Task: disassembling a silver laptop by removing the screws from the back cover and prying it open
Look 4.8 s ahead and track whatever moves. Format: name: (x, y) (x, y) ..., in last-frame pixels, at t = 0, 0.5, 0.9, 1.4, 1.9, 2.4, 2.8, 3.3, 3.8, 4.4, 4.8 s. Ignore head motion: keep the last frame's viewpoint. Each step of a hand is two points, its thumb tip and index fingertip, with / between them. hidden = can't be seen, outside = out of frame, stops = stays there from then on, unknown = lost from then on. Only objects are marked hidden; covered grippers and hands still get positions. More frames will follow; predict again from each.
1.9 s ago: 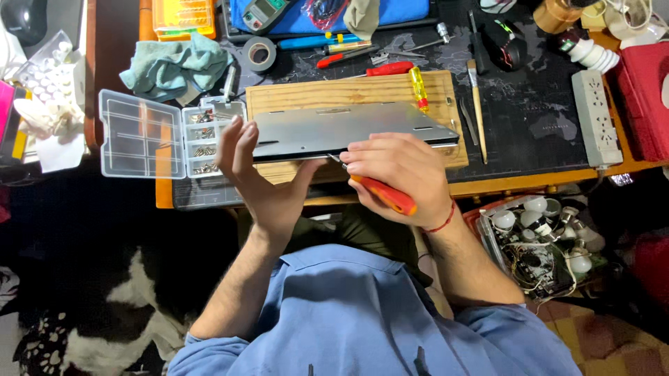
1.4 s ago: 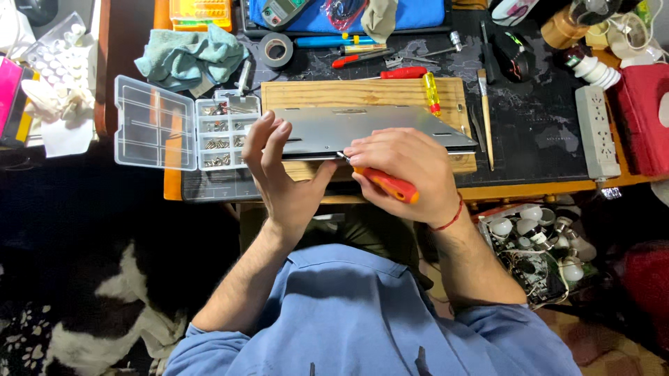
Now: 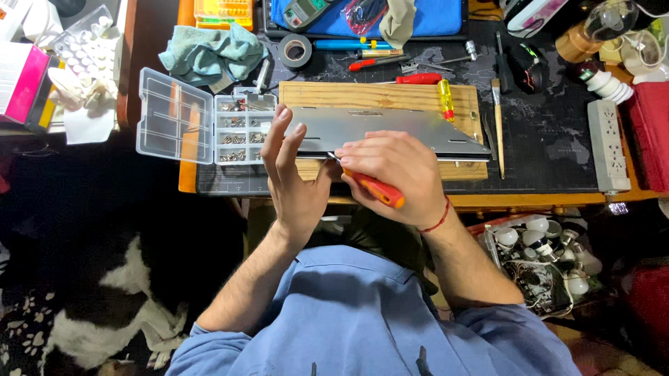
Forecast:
red and orange screwdriver: (370, 185) (370, 194) (368, 187) (371, 182) (358, 188) (354, 186) (346, 204) (344, 203) (343, 202) (348, 200) (348, 199)
left hand: (343, 151)/(301, 126) (339, 149)/(296, 127) (341, 152)/(291, 128) (342, 152)/(291, 128) (341, 150)/(298, 129) (339, 151)/(301, 130) (328, 149)/(300, 129) (330, 150)/(301, 131) (326, 150)/(299, 136) (315, 157)/(287, 152) (315, 157)/(284, 157)
right hand: (343, 173)/(340, 163) (343, 175)/(338, 169) (342, 176)/(338, 167) (340, 174)/(340, 165) (331, 180)/(327, 169) (327, 177)/(323, 168) (324, 187)/(316, 174) (325, 182)/(313, 171) (323, 178)/(314, 171) stops

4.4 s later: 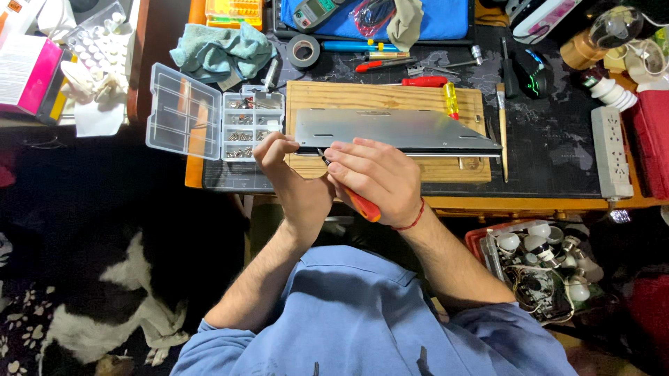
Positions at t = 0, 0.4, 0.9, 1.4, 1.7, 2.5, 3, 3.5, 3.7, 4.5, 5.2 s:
red and orange screwdriver: (355, 196) (355, 195) (354, 195) (357, 196) (377, 195) (383, 197) (486, 178) (493, 149) (488, 147) (471, 143) (459, 144)
left hand: (321, 155)/(295, 149) (322, 155)/(292, 154) (324, 152)/(291, 154) (328, 150)/(291, 154) (340, 152)/(291, 156) (343, 155)/(291, 153) (352, 161)/(292, 157) (336, 167)/(276, 143) (335, 166)/(276, 134) (336, 173)/(294, 134) (336, 177)/(301, 138)
right hand: (331, 174)/(324, 169) (332, 172)/(325, 167) (332, 173)/(325, 167) (334, 174)/(327, 169) (347, 177)/(346, 169) (354, 180)/(353, 171) (452, 165)/(459, 148) (475, 146)/(468, 134) (474, 144)/(467, 131) (452, 138)/(452, 129) (440, 139)/(437, 131)

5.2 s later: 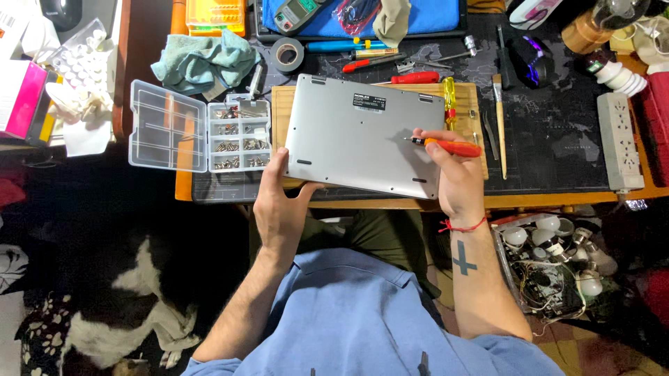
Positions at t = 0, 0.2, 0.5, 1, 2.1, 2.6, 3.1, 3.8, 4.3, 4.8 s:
silver laptop: (365, 135) (363, 135) (364, 134) (365, 133) (364, 117) (362, 100) (362, 97) (375, 111) (377, 119) (364, 121)
red and orange screwdriver: (446, 146) (449, 144) (450, 144) (461, 131) (471, 119) (480, 106) (478, 117) (498, 136) (507, 138) (381, 84)
left hand: (323, 185)/(282, 149) (324, 185)/(287, 146) (321, 186)/(291, 142) (334, 150)/(297, 111) (311, 95)/(280, 79) (292, 99)/(264, 69) (278, 106)/(252, 82) (304, 113)/(272, 68) (300, 115)/(288, 88) (287, 121)/(285, 103)
right hand: (426, 142)/(424, 133) (429, 141)/(426, 131) (431, 139)/(427, 131) (443, 127)/(440, 119) (466, 111)/(456, 105) (477, 98)/(463, 89) (477, 111)/(466, 99) (495, 133)/(483, 122) (476, 138)/(482, 118) (345, 103)/(365, 76)

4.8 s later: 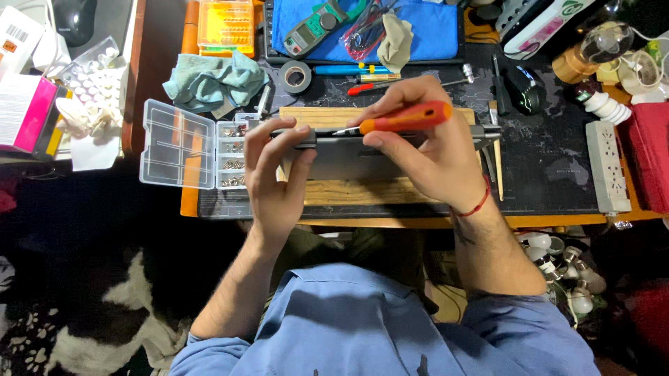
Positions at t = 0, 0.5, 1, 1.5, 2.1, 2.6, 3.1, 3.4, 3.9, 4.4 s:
red and orange screwdriver: (399, 119) (378, 113) (375, 107) (374, 105) (372, 103) (374, 106) (366, 97) (369, 100) (390, 106) (402, 106)
left hand: (304, 147)/(304, 130) (308, 153)/(304, 137) (307, 153)/(309, 137) (306, 155)/(316, 141) (305, 156)/(315, 143) (305, 154)/(319, 140) (302, 156)/(318, 144) (303, 155)/(319, 140) stops
right hand: (365, 135)/(384, 111) (350, 128)/(359, 113) (349, 126)/(355, 113) (350, 125)/(355, 111) (349, 123)/(354, 111) (349, 126)/(354, 116) (344, 119)/(345, 114) (344, 122)/(343, 113) (362, 127)/(362, 130) (372, 124)/(366, 120)

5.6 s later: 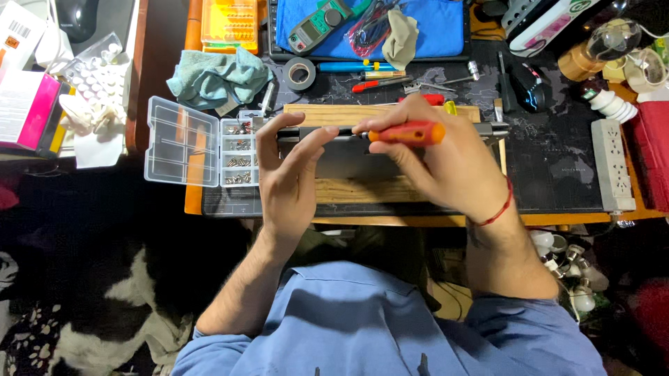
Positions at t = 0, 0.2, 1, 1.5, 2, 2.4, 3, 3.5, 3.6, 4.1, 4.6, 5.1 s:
red and orange screwdriver: (401, 134) (396, 154) (399, 105) (408, 112) (412, 114) (417, 109) (417, 111) (409, 135) (407, 142) (417, 127) (396, 100) (409, 103)
right hand: (376, 143)/(367, 128) (375, 152)/(369, 143) (370, 125)/(367, 125) (379, 131)/(371, 125) (383, 132)/(373, 127) (388, 130)/(380, 126) (388, 130)/(378, 126) (382, 144)/(381, 129) (379, 146)/(381, 133) (385, 143)/(381, 136) (371, 126)/(368, 124) (383, 126)/(375, 122)

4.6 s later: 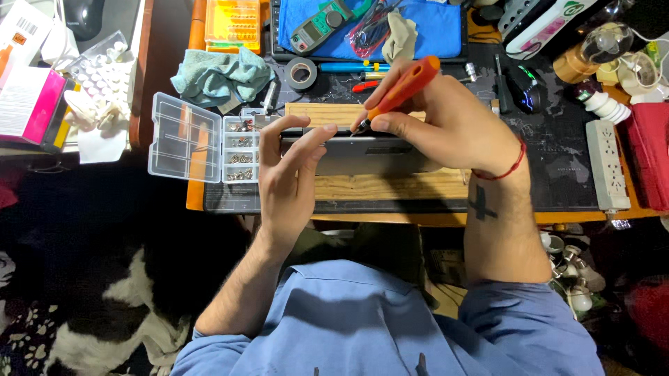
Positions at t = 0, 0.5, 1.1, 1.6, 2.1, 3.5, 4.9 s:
red and orange screwdriver: (398, 93) (411, 96) (408, 95) (434, 115) (451, 110) (436, 97) (422, 127)
left hand: (313, 143)/(332, 131) (315, 143)/(332, 131) (316, 143)/(333, 132) (313, 141)/(332, 127) (347, 135)/(352, 129) (355, 142)/(354, 136) (362, 145)/(351, 137)
right hand: (373, 118)/(370, 117) (386, 119)/(377, 115) (382, 123)/(376, 122) (397, 131)/(394, 127) (417, 121)/(414, 119) (410, 117)/(404, 118) (400, 136)/(394, 127)

